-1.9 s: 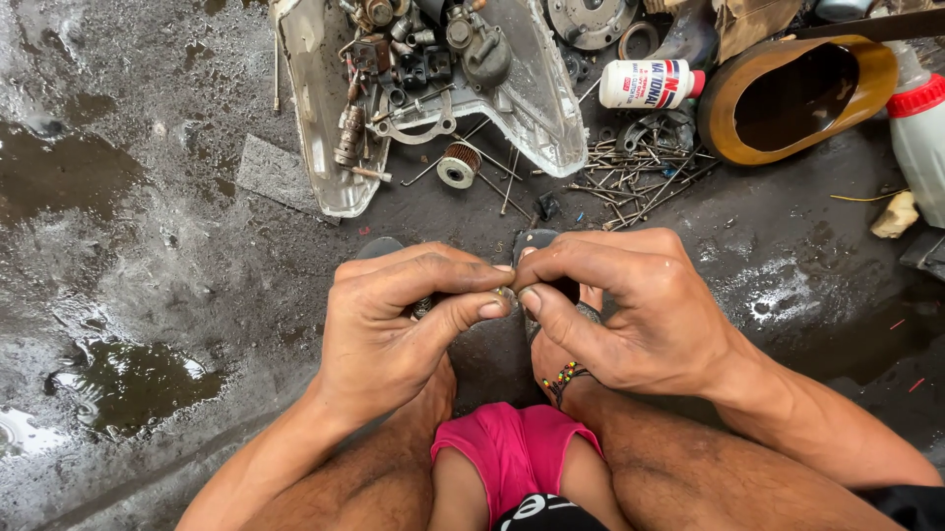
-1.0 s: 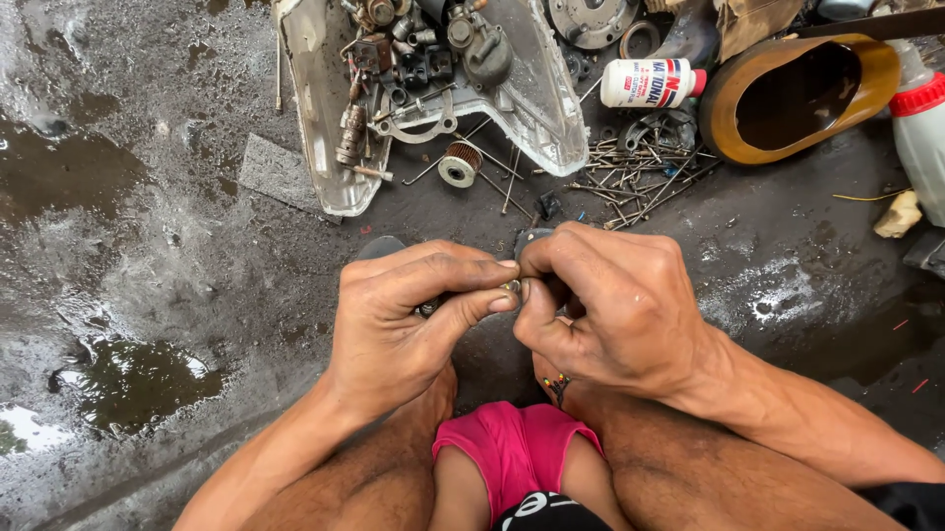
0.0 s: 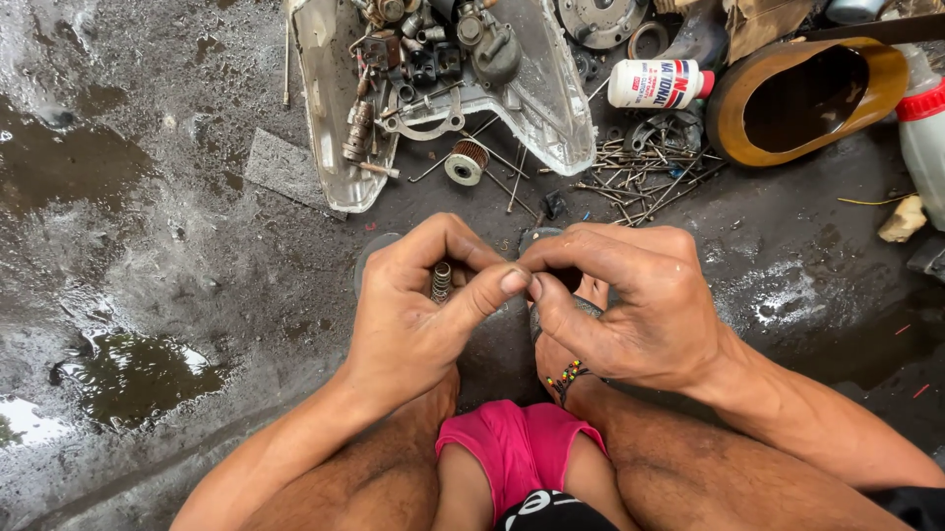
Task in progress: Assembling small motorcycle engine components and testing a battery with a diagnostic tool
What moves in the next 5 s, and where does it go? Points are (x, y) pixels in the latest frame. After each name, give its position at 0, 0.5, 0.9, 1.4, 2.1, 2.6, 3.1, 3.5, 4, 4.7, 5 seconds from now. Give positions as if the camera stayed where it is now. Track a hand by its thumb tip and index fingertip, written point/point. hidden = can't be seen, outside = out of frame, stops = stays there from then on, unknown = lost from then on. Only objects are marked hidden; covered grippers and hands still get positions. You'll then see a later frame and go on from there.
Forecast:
small cylindrical metal valve part: hidden hidden hidden (508, 247) (489, 229) (476, 222) (469, 226) (480, 242) (496, 267) (498, 264) (501, 274)
small coil spring: (442, 280) (450, 284) (450, 278) (452, 273) (440, 260) (427, 250) (422, 261) (430, 274) (444, 286) stops
metal wheel spoke with nipple: (499, 158) (499, 158) (499, 158) (499, 158) (499, 158) (499, 158) (499, 158) (499, 158) (500, 168) (620, 196) (696, 229)
left hand: (521, 270)/(496, 281) (525, 266)/(506, 275) (511, 262)/(488, 271) (514, 258)/(497, 249) (491, 240)/(479, 236) (472, 227)/(471, 211) (478, 244)/(475, 204) (490, 259)/(493, 214) (497, 282)/(516, 257) (511, 282)/(508, 245) (514, 291)/(511, 256)
right hand: (539, 273)/(526, 272) (540, 277)/(520, 271) (539, 268)/(526, 253) (538, 254)/(534, 249) (576, 261)/(590, 273) (615, 201)/(620, 198) (537, 191)/(533, 182) (535, 188)/(532, 182) (517, 205)/(531, 213) (560, 261)/(559, 251) (607, 277)/(580, 288)

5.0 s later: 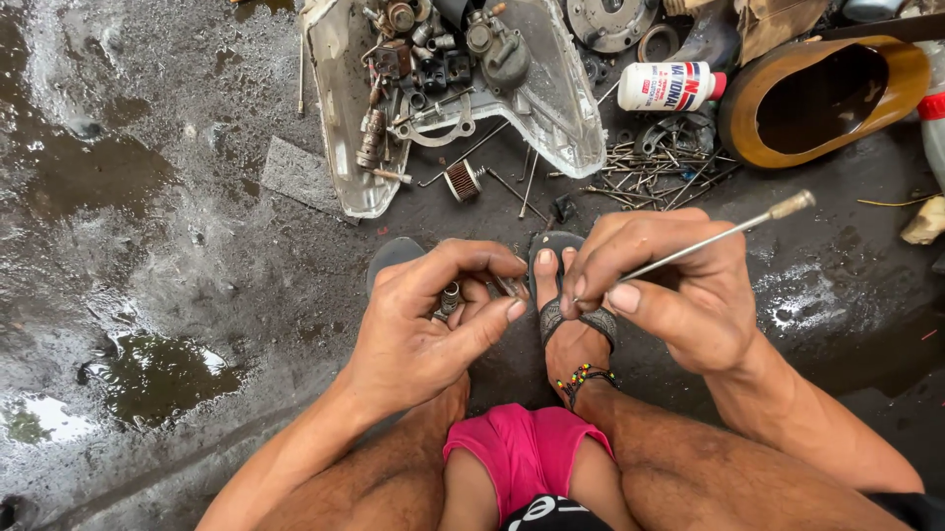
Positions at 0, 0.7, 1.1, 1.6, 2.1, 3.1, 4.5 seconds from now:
small cylindrical metal valve part: (506, 286) (509, 275) (515, 280) (514, 280) (513, 274) hidden (515, 255)
metal wheel spoke with nipple: (694, 248) (638, 247) (631, 280) (614, 321) (625, 320) (614, 314) (642, 254)
left hand: (519, 303)/(516, 269) (506, 284)/(512, 259) (506, 292)/(501, 282) (499, 288)/(499, 283) (504, 282)/(501, 276) (499, 280)/(502, 277) (505, 270)/(496, 260)
right hand: (609, 292)/(583, 302) (564, 272)/(569, 257) (556, 289)/(558, 281) (550, 301)/(550, 289) (548, 293)/(562, 286) (546, 296)/(551, 286) (572, 262)/(589, 247)

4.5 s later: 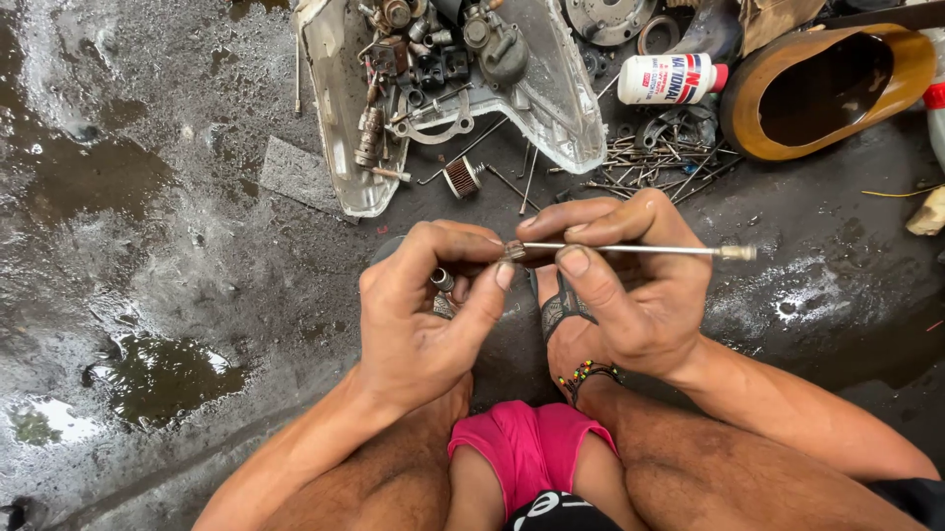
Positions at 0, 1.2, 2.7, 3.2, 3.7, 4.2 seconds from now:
small cylindrical metal valve part: (512, 251) (498, 253) (507, 245) (498, 250) (505, 258) (515, 276)
small coil spring: (442, 280) (438, 285) (446, 274) (435, 282) (439, 285) (465, 292)
metal wheel spoke with nipple: (639, 249) (611, 307) (631, 265) (584, 316) (606, 321) (615, 338)
left hand: (503, 266)/(493, 255) (502, 265)/(504, 240) (507, 261)/(503, 239) (501, 262)/(500, 242) (504, 273)/(504, 249) (513, 282)/(509, 312)
right hand: (570, 257)/(588, 241) (549, 279)/(554, 278) (553, 254)/(583, 252) (563, 291)/(541, 274) (554, 292)/(556, 280) (565, 320)/(560, 294)

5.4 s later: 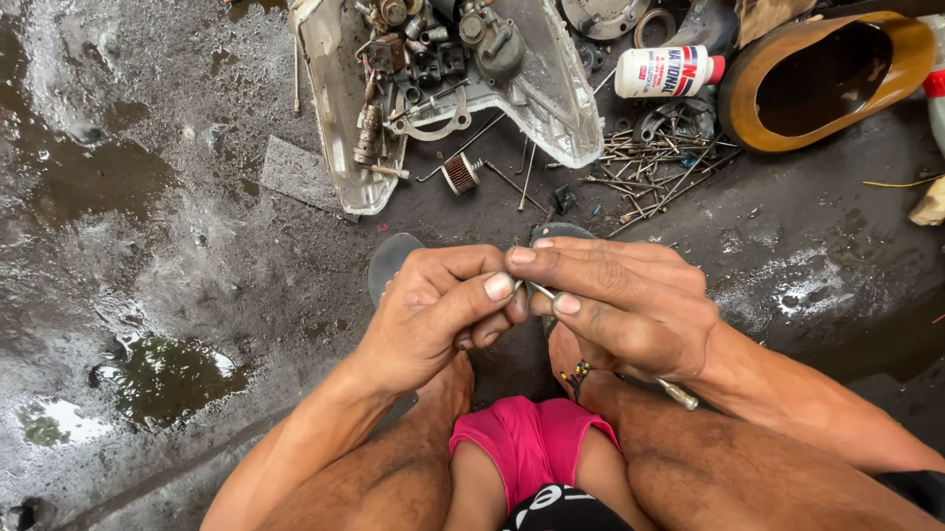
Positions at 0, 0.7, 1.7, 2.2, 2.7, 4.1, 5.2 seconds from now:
small cylindrical metal valve part: (517, 285) (530, 273) (525, 266) (523, 269) (517, 264) (521, 278) (530, 259)
metal wheel spoke with nipple: (611, 342) (646, 248) (629, 254) (625, 217) (643, 213) (610, 223) (577, 270)
left hand: (509, 278)/(517, 315) (523, 282)/(513, 298) (523, 275)/(504, 297) (518, 283)/(526, 276) (523, 282)/(507, 275) (530, 289)/(517, 286) (531, 283)/(528, 261)
right hand: (568, 309)/(564, 293) (572, 270)/(600, 253) (562, 266)/(584, 251) (556, 256)/(585, 232) (583, 232)/(564, 239) (540, 271)/(548, 279) (544, 243)/(531, 246)

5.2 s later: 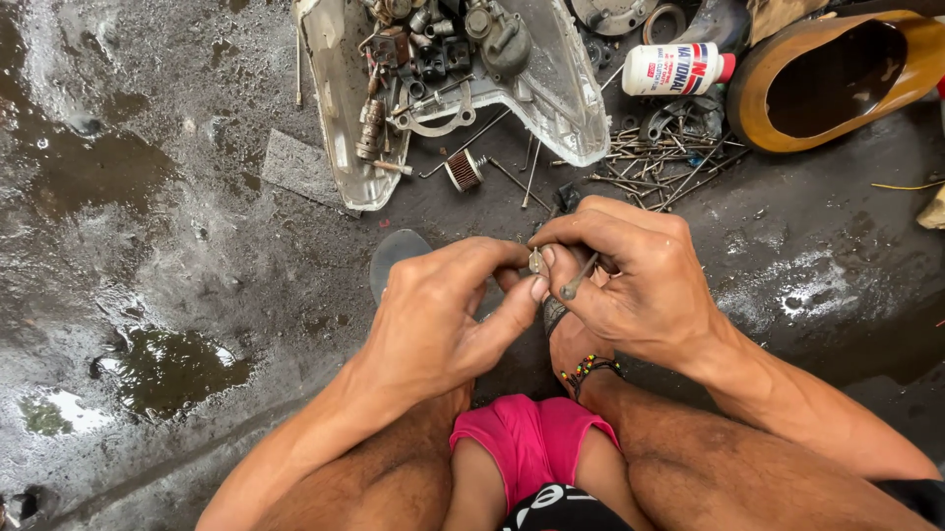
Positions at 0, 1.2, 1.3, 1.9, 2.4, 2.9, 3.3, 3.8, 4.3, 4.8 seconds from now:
small cylindrical metal valve part: (536, 261) (531, 266) (532, 268) (535, 268) (528, 276) (526, 273) (545, 276) (546, 247) (531, 222) (506, 238)
metal wheel spoke with nipple: (583, 273) (590, 265) (597, 259) (608, 217) (583, 248) (564, 268) (638, 217) (588, 234) (599, 201) hidden
left hand: (536, 286)/(533, 264) (522, 277)/(521, 274) (523, 281)/(518, 283) (519, 281)/(518, 280) (529, 294)/(512, 292) (524, 287)/(502, 293) (521, 289)/(511, 299) (533, 257)/(499, 289) (326, 85)/(377, 74) (485, 228)/(495, 255)
right hand: (550, 245)/(537, 248) (544, 262)/(537, 264) (542, 263)/(539, 269) (545, 254)/(548, 277) (535, 270)/(544, 275) (549, 277)/(546, 274) (568, 264)/(568, 268) (546, 270)/(564, 281) (551, 222)/(551, 231) (523, 235)/(550, 247)

